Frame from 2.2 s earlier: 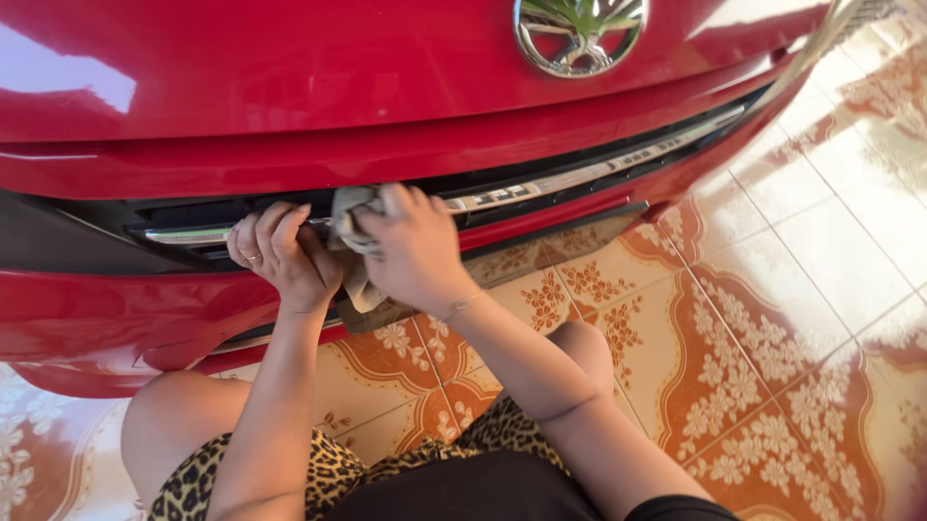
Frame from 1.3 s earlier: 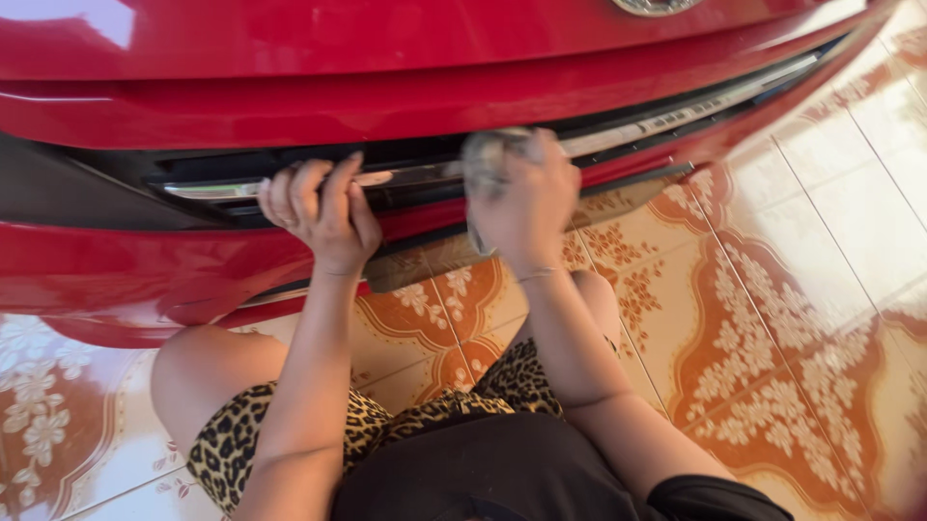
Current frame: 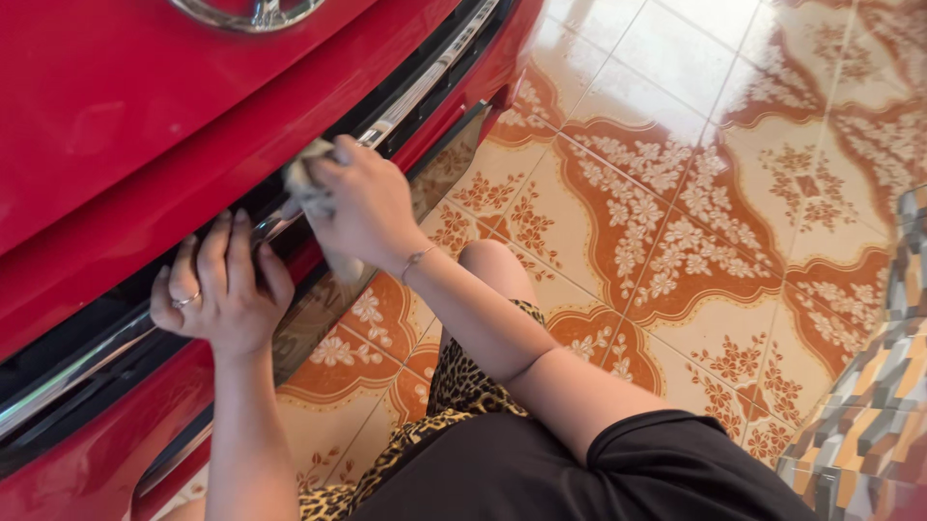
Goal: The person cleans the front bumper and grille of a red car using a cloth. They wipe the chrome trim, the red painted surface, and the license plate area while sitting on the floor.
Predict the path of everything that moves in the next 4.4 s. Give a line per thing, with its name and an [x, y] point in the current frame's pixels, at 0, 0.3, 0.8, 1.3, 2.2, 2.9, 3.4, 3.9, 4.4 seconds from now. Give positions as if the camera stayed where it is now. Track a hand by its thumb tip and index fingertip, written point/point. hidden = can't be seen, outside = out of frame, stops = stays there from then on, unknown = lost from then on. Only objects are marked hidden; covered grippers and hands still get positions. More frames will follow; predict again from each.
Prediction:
beige-gray cleaning cloth: [314, 195] [348, 175] [418, 120] [377, 145] [276, 227] [214, 187] [215, 242] [40, 374] [146, 339]
left hand: [255, 244]/[237, 213] [254, 241]/[236, 207] [263, 236]/[243, 206] [260, 235]/[241, 205] [273, 245]/[239, 215] [305, 280]/[277, 260] [304, 277]/[246, 232] outside outside
right hand: [312, 210]/[314, 179] [352, 164]/[352, 144] [425, 127]/[431, 104] [390, 153]/[383, 136] [302, 277]/[287, 248] [240, 294]/[196, 268] [222, 334]/[193, 251] [21, 455]/[30, 344] [87, 405]/[84, 365]

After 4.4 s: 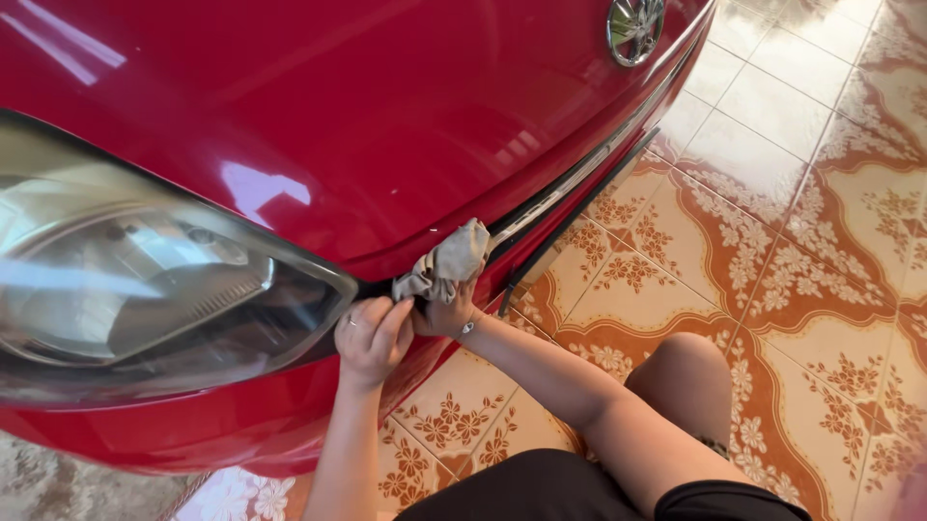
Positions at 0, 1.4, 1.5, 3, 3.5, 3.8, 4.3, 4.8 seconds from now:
beige-gray cleaning cloth: [446, 262] [446, 264] [447, 268] [431, 278] [429, 296] [422, 302] [430, 282] [438, 244]
left hand: [401, 308]/[406, 304] [413, 290]/[419, 287] [414, 291]/[420, 288] [434, 301]/[409, 298] [447, 309]/[416, 315] [445, 317]/[414, 325] [420, 312]/[386, 315] [375, 344]/[369, 336]
right hand: [404, 307]/[412, 275] [413, 300]/[419, 271] [414, 303]/[420, 273] [410, 314]/[426, 291] [426, 335]/[429, 308] [428, 343]/[428, 317] [421, 325]/[441, 281] [394, 250]/[405, 220]

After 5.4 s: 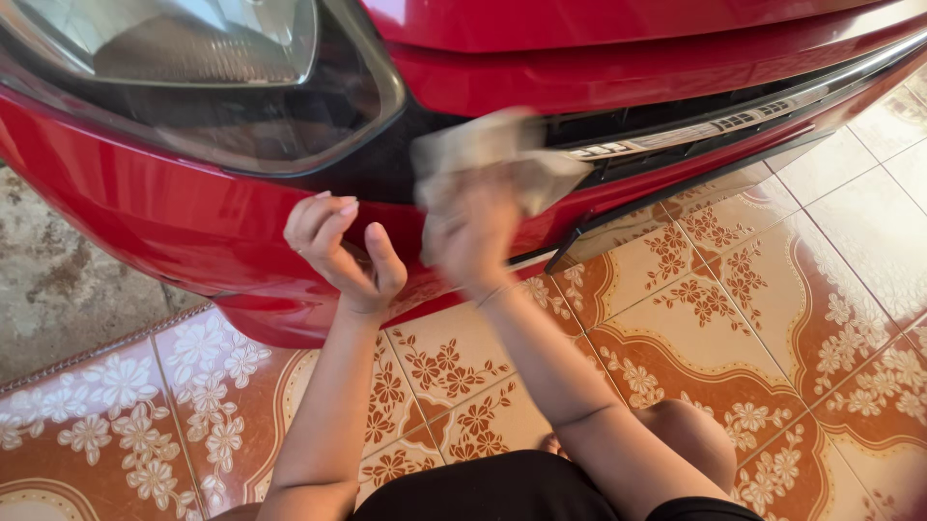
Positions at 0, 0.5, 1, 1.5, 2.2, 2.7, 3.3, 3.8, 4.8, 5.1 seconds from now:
beige-gray cleaning cloth: [490, 162] [408, 89] [354, 125] [501, 195] [508, 194] [491, 195] [492, 195] [483, 203] [560, 203] [516, 219]
left hand: [376, 223]/[351, 206] [365, 283]/[311, 247] [371, 311]/[310, 264] [446, 281]/[425, 242] [447, 260]/[432, 232] [442, 252]/[431, 231] [438, 246]/[431, 235] stops
right hand: [440, 189]/[445, 164] [319, 132]/[279, 80] [339, 182]/[326, 143] [494, 203]/[517, 174] [546, 156]/[546, 129] [519, 197]/[504, 155] [519, 194]/[506, 150] [508, 190]/[503, 144] [601, 206]/[641, 154] [518, 236]/[522, 184]

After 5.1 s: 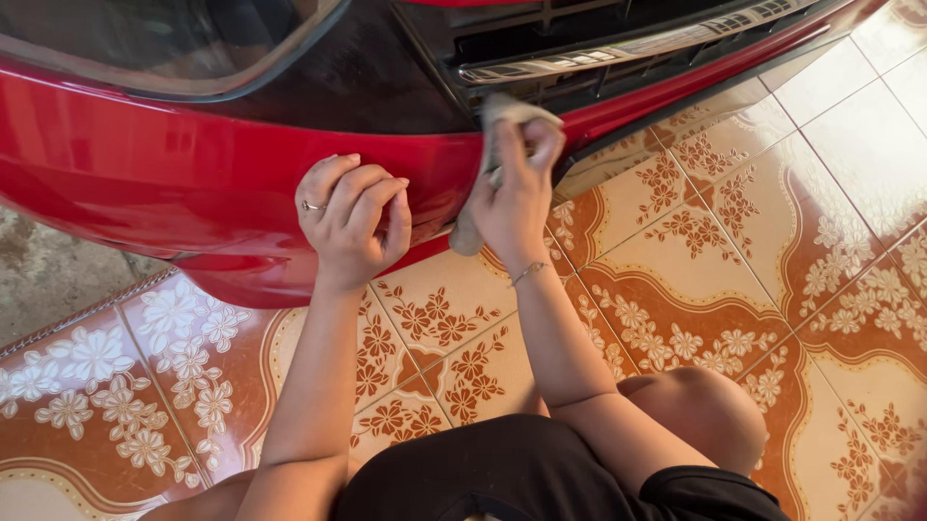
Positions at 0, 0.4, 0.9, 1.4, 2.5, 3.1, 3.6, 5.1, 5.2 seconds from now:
beige-gray cleaning cloth: [492, 159] [495, 141] [512, 148] [485, 159] [451, 138] [478, 140] [461, 141] [448, 126] [443, 117]
right hand: [496, 178]/[495, 118] [496, 190]/[481, 143] [524, 161]/[519, 126] [503, 170]/[487, 126] [462, 177]/[451, 124] [482, 160]/[481, 120] [474, 159]/[466, 114] [464, 126]/[446, 65] [455, 122]/[434, 57]

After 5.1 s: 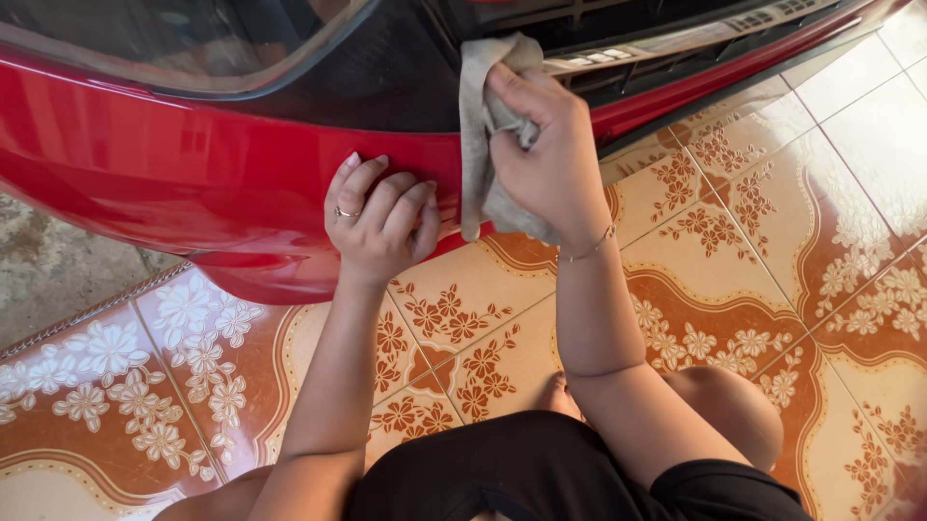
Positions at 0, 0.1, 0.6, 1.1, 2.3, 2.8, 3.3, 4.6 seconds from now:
beige-gray cleaning cloth: [485, 123] [480, 114] [477, 115] [485, 117] [446, 95] [495, 153] [466, 132] [518, 194]
left hand: [427, 189]/[427, 182] [427, 190]/[427, 183] [425, 191]/[427, 183] [425, 187]/[427, 179] [422, 189]/[422, 183] [418, 183]/[416, 180] [424, 197]/[400, 177] [414, 173]/[412, 174]
right hand: [501, 124]/[486, 60] [492, 120]/[473, 52] [498, 107]/[484, 69] [525, 92]/[506, 70] [476, 104]/[451, 46] [460, 184]/[465, 158] [420, 150]/[420, 109] [535, 193]/[517, 161]

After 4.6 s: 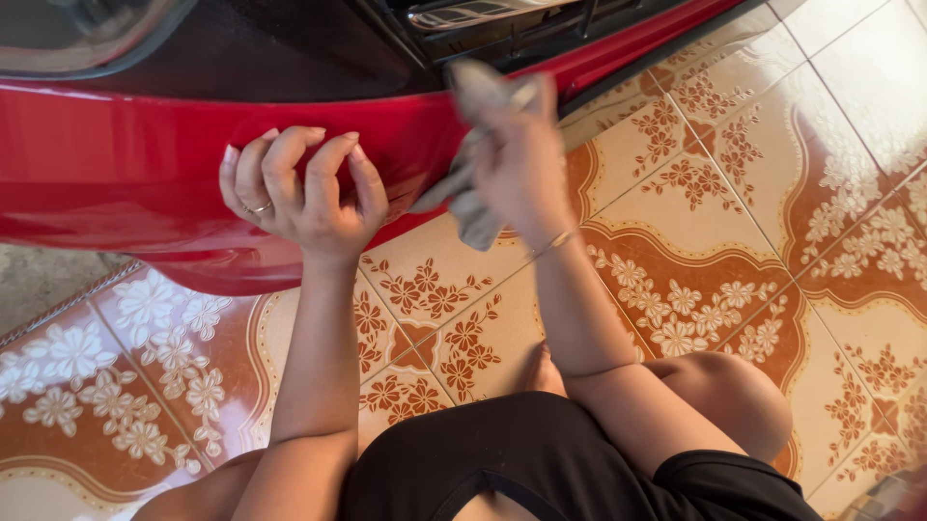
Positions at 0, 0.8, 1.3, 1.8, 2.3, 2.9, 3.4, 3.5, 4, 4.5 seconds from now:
beige-gray cleaning cloth: [478, 145] [479, 146] [489, 75] [487, 56] [469, 43] [528, 49] [564, 90] [568, 79] [596, 33] [708, 54]
left hand: [351, 139]/[348, 141] [350, 146]/[359, 152] [349, 146]/[360, 152] [349, 144]/[358, 153] [352, 146]/[361, 152] [433, 128]/[431, 123] [483, 55]/[482, 38] [492, 59]/[488, 42] [535, 54]/[531, 29] [567, 69]/[558, 53]
right hand: [497, 141]/[472, 107] [502, 118]/[477, 80] [505, 101]/[482, 77] [501, 85]/[485, 40] [478, 86]/[452, 51] [531, 88]/[513, 52] [613, 30]/outside [615, 17]/outside [604, 82]/[587, 53] [726, 6]/outside

